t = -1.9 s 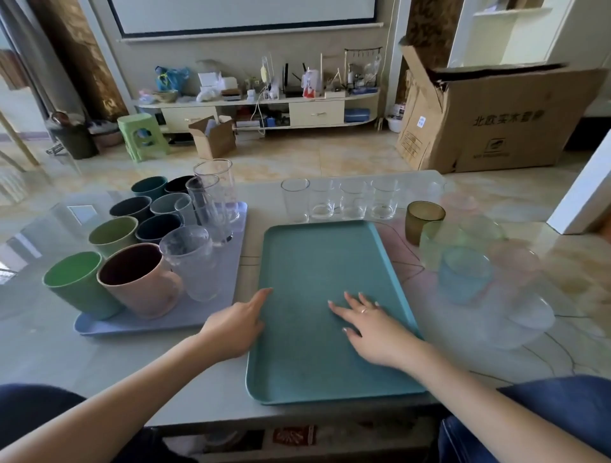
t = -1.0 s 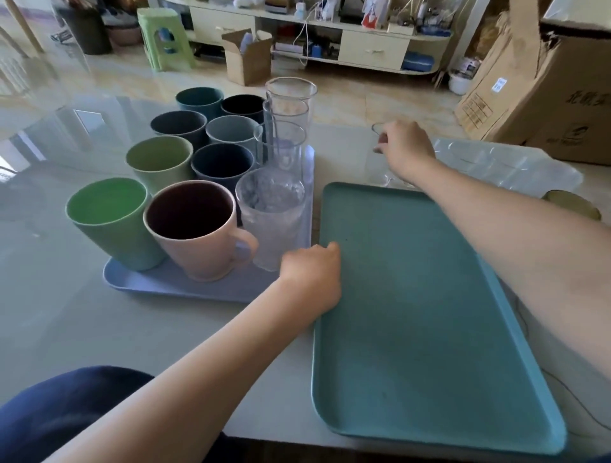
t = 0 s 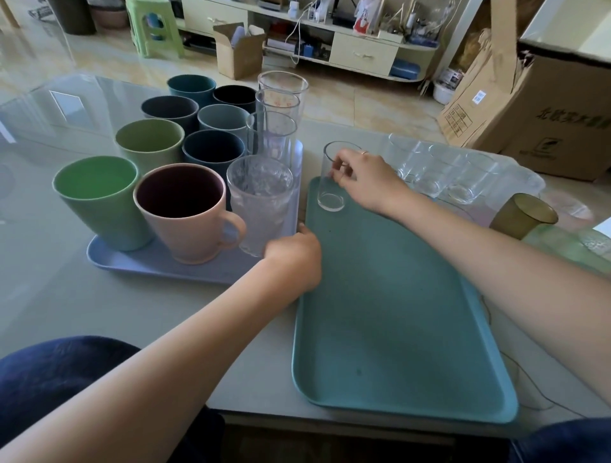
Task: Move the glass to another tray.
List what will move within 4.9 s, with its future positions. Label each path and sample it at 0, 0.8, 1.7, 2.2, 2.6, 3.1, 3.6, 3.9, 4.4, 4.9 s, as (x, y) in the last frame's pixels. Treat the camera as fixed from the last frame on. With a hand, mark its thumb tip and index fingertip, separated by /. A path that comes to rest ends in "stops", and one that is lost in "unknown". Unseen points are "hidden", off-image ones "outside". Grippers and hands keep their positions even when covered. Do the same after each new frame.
clear drinking glass: (399, 158) (394, 163) (333, 214) stops
clear drinking glass: (434, 171) (434, 171) (434, 171) (434, 171) (429, 171) (438, 170) (347, 267) (337, 265) (344, 266) (344, 266)
left hand: (299, 256)/(298, 216) (300, 253)/(301, 211) (299, 248)/(298, 213) (299, 249)/(300, 216) (299, 248)/(299, 210) (299, 246)/(302, 209) (303, 253)/(304, 233) (315, 255)/(306, 235) (311, 253)/(309, 224) (315, 253)/(311, 222)
right hand: (329, 167)/(334, 169) (410, 158)/(403, 163) (343, 216)/(340, 216) (348, 215)/(339, 201) (427, 176)/(437, 160) (450, 172)/(451, 173) (369, 280)/(363, 279) (354, 282)/(346, 279) (453, 171)/(472, 154) (462, 178)/(467, 179)

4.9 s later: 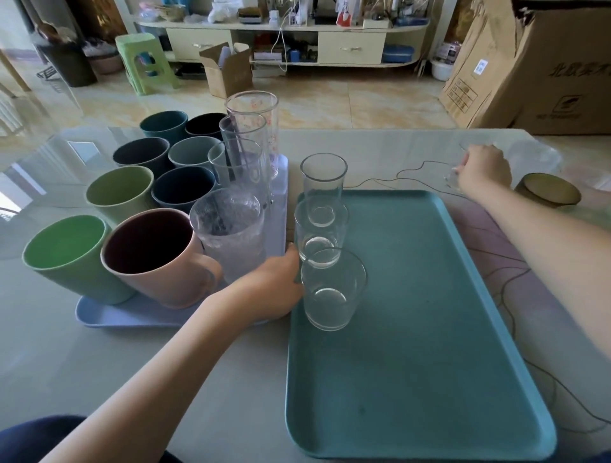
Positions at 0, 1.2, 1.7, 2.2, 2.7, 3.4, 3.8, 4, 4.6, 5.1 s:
clear drinking glass: (465, 166) (337, 380) stops
light green textured cup: (561, 246) (561, 246) (561, 246) (610, 246) (546, 238) (381, 196) (376, 182) stops
light blue textured cup: (608, 290) (608, 290) (608, 290) (608, 290) (575, 285) (538, 278) (536, 273) (528, 256) (418, 199) (416, 195)
left hand: (308, 277)/(302, 242) (294, 337)/(298, 291) (280, 242)/(278, 246) (598, 266)/outside (541, 227)/(581, 221) (383, 200)/(394, 168) (530, 283)/(537, 252) (536, 257)/(527, 242) (428, 202)/(415, 199) (418, 212)/(414, 195)
right hand: (464, 167)/(469, 166) (370, 415)/(369, 420) (507, 280)/(503, 284) outside outside (577, 283)/(565, 278) (595, 262)/(568, 261) (593, 257)/(569, 241) outside outside

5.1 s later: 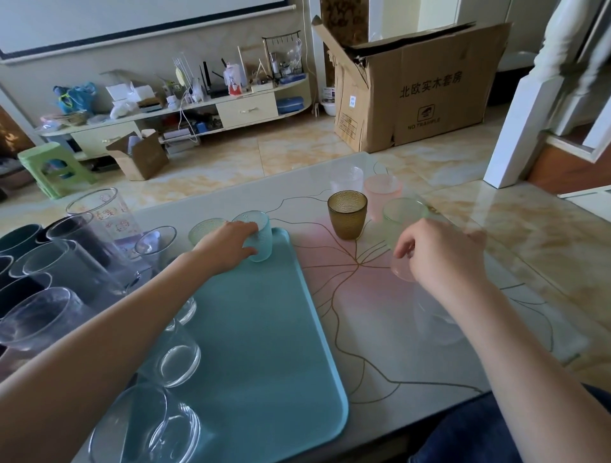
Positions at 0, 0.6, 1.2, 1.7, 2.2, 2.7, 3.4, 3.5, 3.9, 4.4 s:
pink textured cup: (409, 262) (322, 262) (220, 280) (207, 275) stops
frosted white textured cup: (439, 317) (439, 317) (440, 311) (442, 305) (407, 296) (253, 279) (259, 272) stops
amber textured cup: (347, 215) (347, 215) (347, 215) (347, 215) (347, 215) (347, 215) (347, 215) (353, 214) (347, 217) (321, 217)
light green textured cup: (404, 218) (404, 218) (404, 218) (404, 218) (404, 218) (404, 218) (393, 224) (392, 223) (390, 222) (385, 230)
left hand: (254, 251)/(252, 236) (322, 281)/(311, 268) (227, 288)/(214, 298) (354, 310)/(374, 288) (380, 330)/(383, 318) (247, 289)/(248, 283) (338, 206)/(334, 197) (345, 197)/(348, 182) (355, 195)/(355, 188) (319, 187)/(310, 191)
right hand: (425, 257)/(399, 253) (342, 277)/(338, 299) (368, 266)/(344, 284) (423, 263)/(396, 266) (404, 276)/(386, 266) (386, 215)/(391, 204) (393, 196)/(395, 178) (400, 202)/(389, 180) (391, 200)/(389, 184) (362, 224)/(393, 229)

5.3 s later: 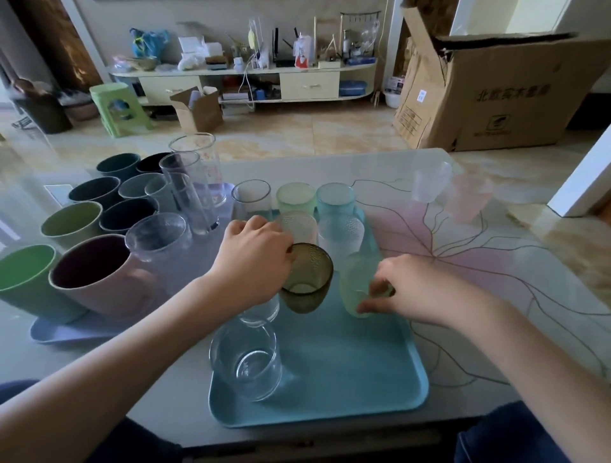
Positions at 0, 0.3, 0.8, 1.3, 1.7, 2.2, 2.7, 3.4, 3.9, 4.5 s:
pink textured cup: (298, 228) (298, 228) (298, 227) (300, 232) (300, 233) (355, 217) stops
frosted white textured cup: (431, 181) (431, 181) (431, 181) (431, 181) (431, 181) (431, 181) (427, 176) (355, 253) (314, 326) (366, 303)
pink textured cup: (469, 197) (469, 197) (469, 197) (469, 197) (469, 197) (464, 194) (467, 200) (455, 242) (412, 328) (445, 326)
left hand: (292, 244)/(286, 250) (293, 241)/(291, 248) (293, 202)/(289, 218) (302, 239)/(296, 249) (303, 243)/(292, 257) (399, 176)/(404, 169) (433, 176)/(427, 176) (395, 279)/(370, 280) (322, 354)/(317, 353) (232, 258)/(233, 267)
right hand: (350, 307)/(373, 301) (343, 296)/(367, 292) (319, 297)/(326, 286) (310, 326)/(324, 309) (353, 229)/(345, 222) (472, 192)/(474, 171) (496, 206)/(486, 205) (493, 238)/(488, 242) (441, 351)/(433, 344) (451, 319)/(442, 326)

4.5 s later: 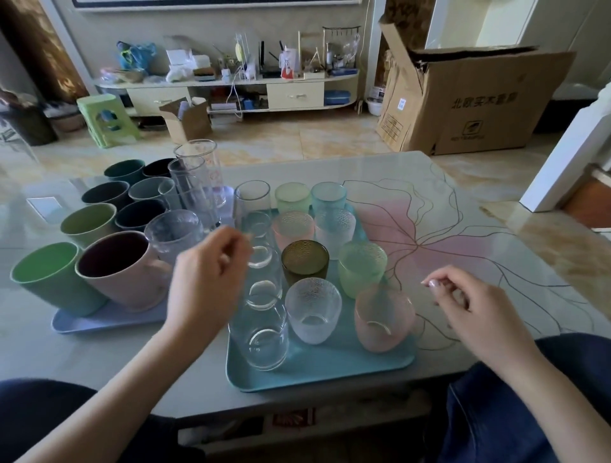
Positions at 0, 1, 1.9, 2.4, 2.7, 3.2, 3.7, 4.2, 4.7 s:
teal plastic tray: (320, 286) (353, 271) (362, 262) stops
clear drinking glass: (254, 202) (254, 202) (254, 202) (254, 202) (317, 183) stops
clear drinking glass: (257, 241) (257, 241) (257, 241) (257, 241) (257, 241) (313, 211) stops
clear drinking glass: (261, 279) (261, 279) (261, 279) (261, 279) (261, 279) (261, 279) (313, 244) stops
clear drinking glass: (261, 334) (261, 334) (261, 334) (261, 334) (261, 334) (261, 334) (261, 334) (311, 288) (313, 288)
light green textured cup: (292, 197) (292, 197) (292, 197) (292, 197) (349, 185) stops
light blue textured cup: (328, 197) (328, 197) (328, 197) (328, 197) (382, 186) (384, 188) stops
frosted white textured cup: (335, 230) (335, 230) (335, 230) (335, 230) (335, 230) (388, 212) stops
light green textured cup: (362, 267) (362, 267) (362, 267) (362, 267) (362, 267) (362, 267) (409, 237) (400, 236) (405, 240)
pink textured cup: (384, 318) (384, 318) (384, 318) (384, 318) (384, 318) (384, 318) (384, 318) (417, 293) (414, 297)
left hand: (250, 239)/(248, 250) (279, 276)/(272, 287) (268, 178)/(290, 190) (297, 150)/(331, 174) (311, 155)/(336, 181) (305, 162)/(331, 186) (289, 171)/(318, 178) (290, 171)/(319, 177) (282, 180)/(307, 183)
right hand: (431, 286)/(424, 292) (420, 292)/(431, 306) (438, 175)/(420, 184) (380, 147)/(352, 171) (371, 152)/(344, 181) (385, 154)/(353, 181) (411, 168)/(373, 179) (409, 170)/(375, 179) (430, 176)/(397, 180)

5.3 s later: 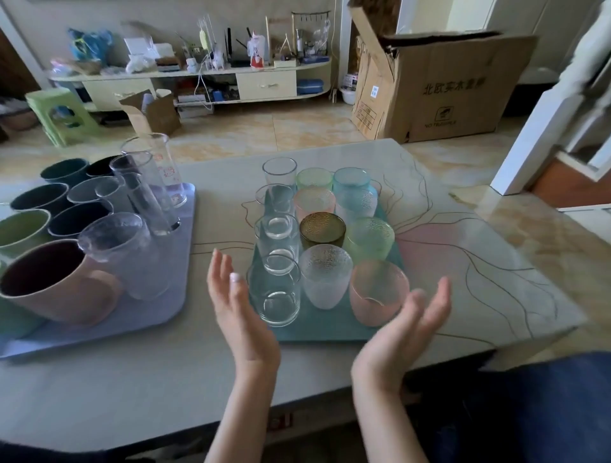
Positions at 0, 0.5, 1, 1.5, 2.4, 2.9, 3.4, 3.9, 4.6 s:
clear drinking glass: (275, 289) (275, 278) stops
pink textured cup: (378, 292) (376, 272) (369, 265) (363, 268) stops
left hand: (234, 268)/(218, 249) (244, 262)/(245, 241) (246, 259)/(255, 241) (246, 258)/(261, 243) stops
right hand: (426, 283)/(435, 269) (409, 277)/(429, 258) (386, 272)/(404, 251) (318, 281)/(323, 272) (312, 278)/(309, 284) (329, 218)/(324, 215) (327, 199)/(329, 208) (332, 189)/(331, 200) (361, 200)/(362, 192)

